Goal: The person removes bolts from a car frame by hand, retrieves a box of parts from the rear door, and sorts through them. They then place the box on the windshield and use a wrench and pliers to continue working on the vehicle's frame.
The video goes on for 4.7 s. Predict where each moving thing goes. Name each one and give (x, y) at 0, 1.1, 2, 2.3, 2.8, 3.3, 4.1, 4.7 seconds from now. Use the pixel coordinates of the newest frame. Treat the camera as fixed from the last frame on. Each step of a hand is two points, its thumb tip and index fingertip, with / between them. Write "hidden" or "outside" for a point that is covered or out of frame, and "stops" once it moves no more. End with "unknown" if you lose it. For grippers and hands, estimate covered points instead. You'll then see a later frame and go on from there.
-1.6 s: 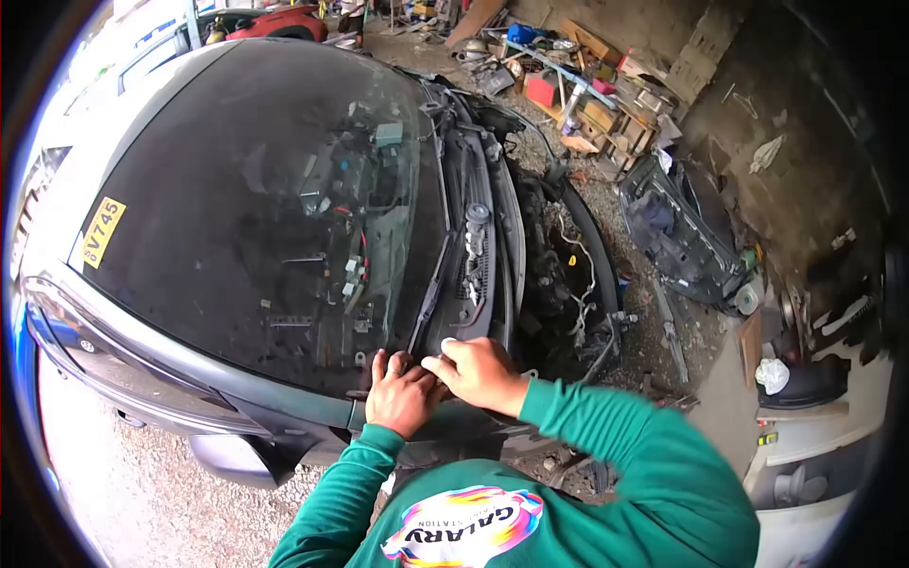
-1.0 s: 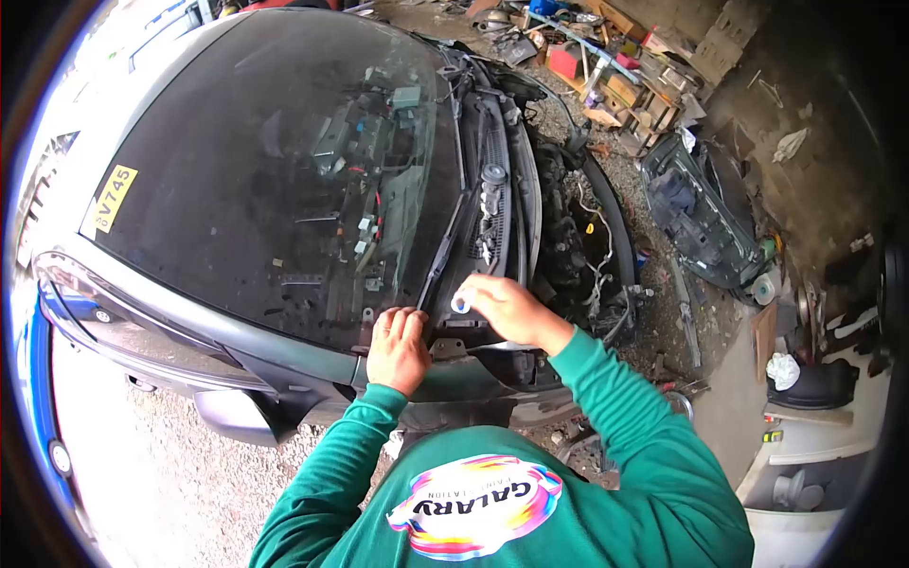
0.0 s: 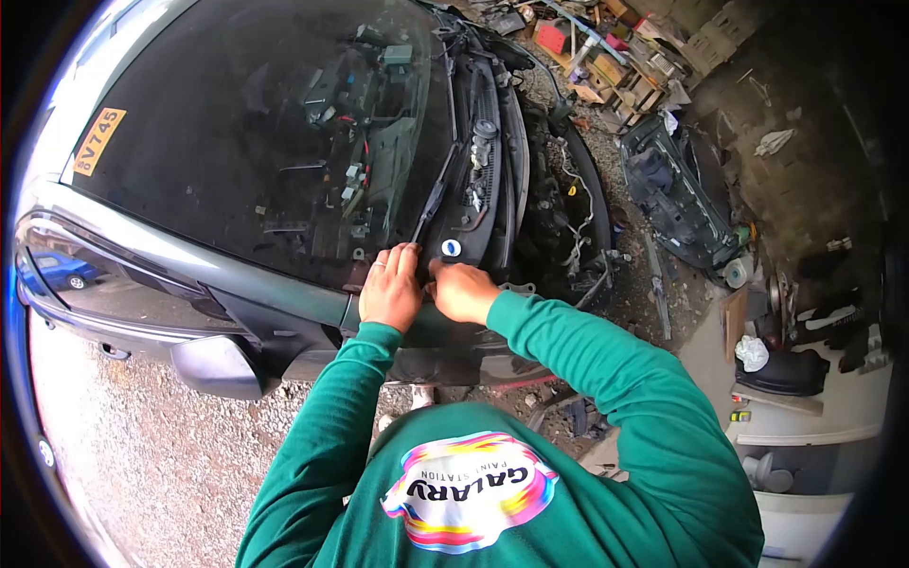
small metal L-shaped socket wrench: hidden (474, 306) (427, 229) (422, 231) (436, 279) hidden hidden (452, 270)
left hand: (409, 273)/(413, 247) (400, 266)/(402, 245) (400, 264)/(397, 248) stops
right hand: (432, 287)/(437, 279) (468, 313)/(479, 303) (439, 282)/(440, 281) (435, 281)/(434, 280) (435, 283)/(433, 275) (434, 290)/(431, 278) (430, 285)/(433, 279) (450, 262)/(460, 267)

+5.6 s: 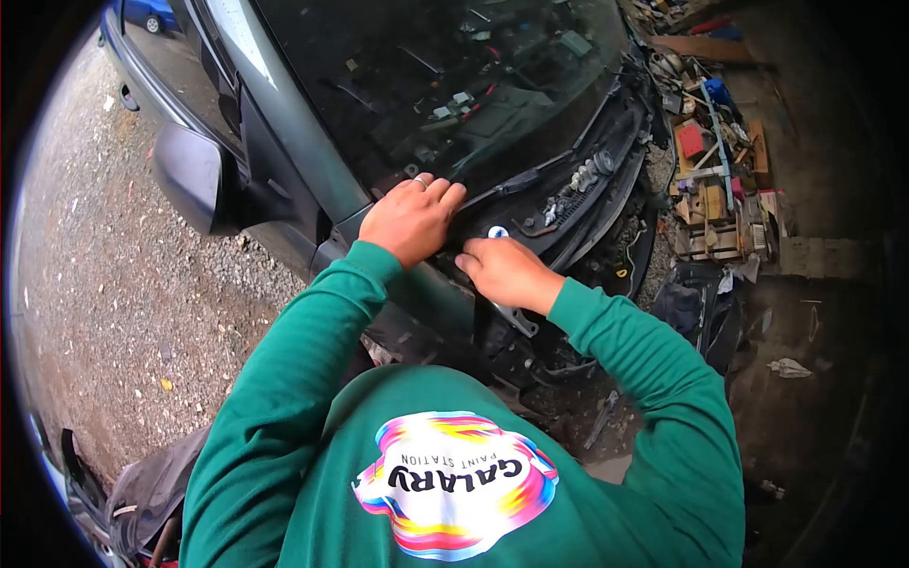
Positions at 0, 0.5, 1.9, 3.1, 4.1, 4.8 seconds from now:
small metal L-shaped socket wrench: (495, 224) (498, 204) (509, 212) hidden hidden hidden
left hand: (444, 213)/(451, 198) (445, 215)/(457, 193) (459, 225)/(477, 201) (458, 222)/(473, 198) stops

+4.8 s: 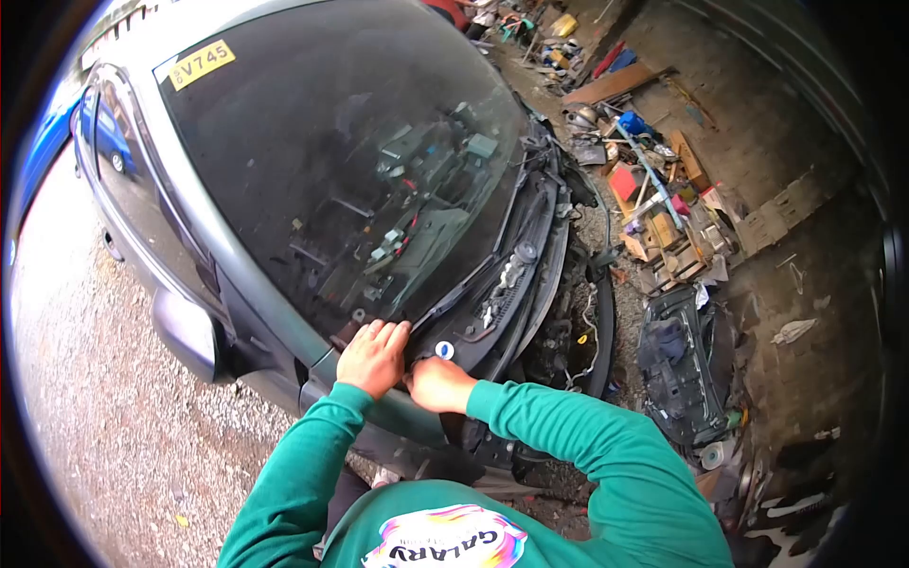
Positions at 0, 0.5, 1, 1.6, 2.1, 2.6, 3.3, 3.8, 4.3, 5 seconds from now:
small metal L-shaped socket wrench: hidden (449, 335) (444, 331) (437, 326) (415, 373) (454, 337) (421, 374) (421, 376) (417, 322) (419, 375)

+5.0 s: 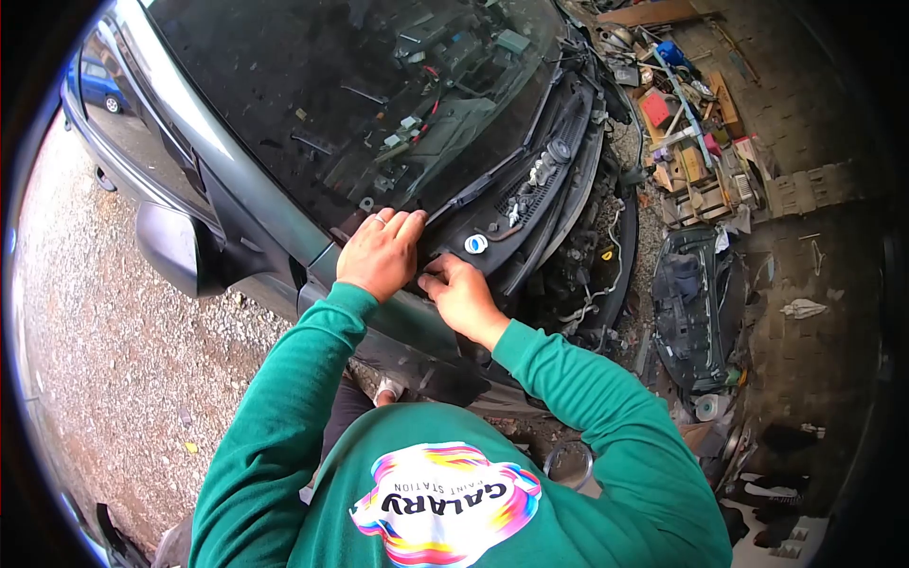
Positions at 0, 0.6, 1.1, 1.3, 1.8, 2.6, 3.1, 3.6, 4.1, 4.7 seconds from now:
small metal L-shaped socket wrench: (433, 275) (438, 210) (430, 275) (434, 275) (474, 225) (433, 277) (432, 278) (437, 284) (528, 306) (528, 392)
left hand: (409, 240)/(420, 216) (412, 240)/(421, 216) (408, 241)/(420, 217) (409, 241)/(420, 217) (411, 243)/(421, 218) (414, 238)/(422, 220) (414, 240)/(421, 220) (414, 241)/(422, 219) (415, 244)/(427, 227) (460, 347)/(458, 316)
right hand: (425, 279)/(427, 272) (440, 280)/(424, 282) (427, 282)/(431, 273) (424, 277)/(428, 271) (434, 282)/(430, 277) (434, 288)/(435, 270) (426, 285)/(445, 277) (429, 290)/(448, 281) (522, 307)/(523, 300) (525, 394)/(524, 391)

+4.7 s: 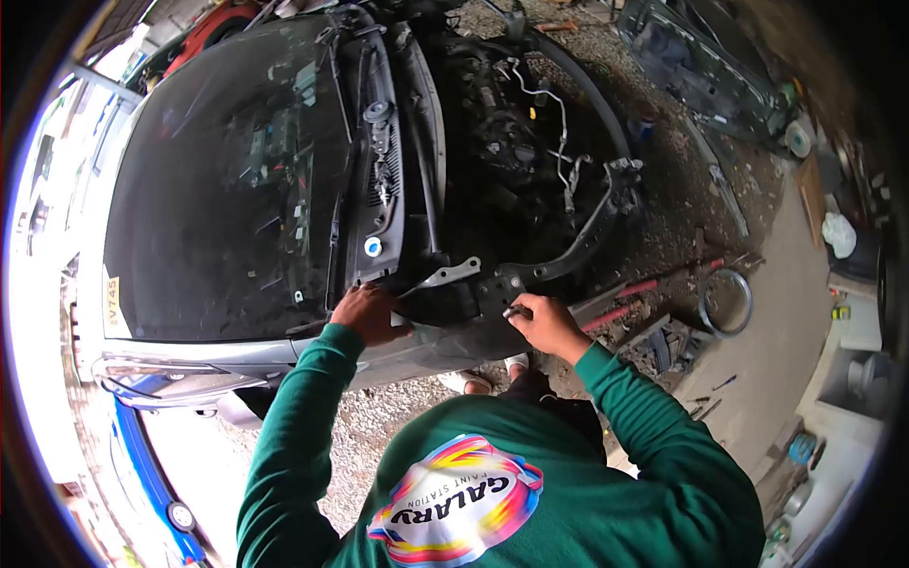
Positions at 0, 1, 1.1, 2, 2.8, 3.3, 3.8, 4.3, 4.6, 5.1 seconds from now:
small metal L-shaped socket wrench: (516, 311) (510, 305) (504, 305) (514, 316) (513, 309) (512, 310) (506, 313) (503, 316) (492, 339) (453, 398)
left hand: (410, 329)/(397, 307) (440, 330)/(413, 328) (440, 329)/(414, 329) (434, 336)/(418, 330) (444, 334)/(439, 315) (400, 415)/(391, 391) (351, 556)/(370, 550) outside outside outside
right hand: (510, 316)/(514, 312) (500, 310)/(533, 277) (497, 310)/(529, 281) (513, 332)/(517, 286) (509, 321)/(510, 280) (510, 322)/(512, 281) (500, 321)/(493, 280) (499, 328)/(490, 286) (490, 355)/(492, 314) (452, 414)/(459, 393)

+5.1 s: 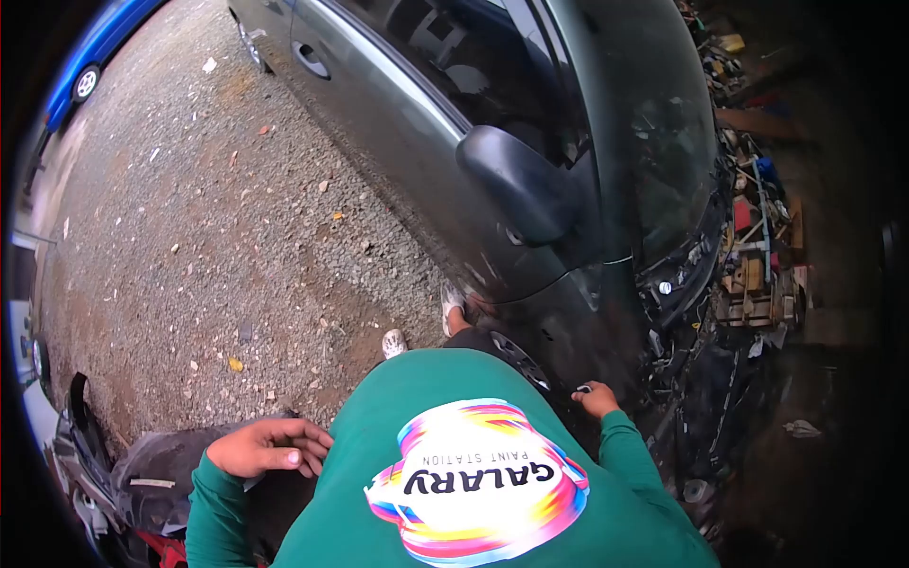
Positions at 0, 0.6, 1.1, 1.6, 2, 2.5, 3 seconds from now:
small metal L-shaped socket wrench: (582, 389) (566, 364) (568, 339) (564, 310) (560, 310) (536, 294) (423, 295)
left hand: (303, 458)/(329, 456) (311, 417)/(332, 403) (326, 378)/(338, 375) (340, 367)/(346, 369) (345, 360)/(355, 352) (436, 324)/(437, 305) (421, 316)/(413, 325)
right hand: (573, 396)/(582, 389) (557, 372)/(563, 368) (563, 346)/(584, 315) (565, 308)/(589, 276) (564, 314)/(587, 278) (534, 302)/(529, 294) (530, 332)/(537, 332)

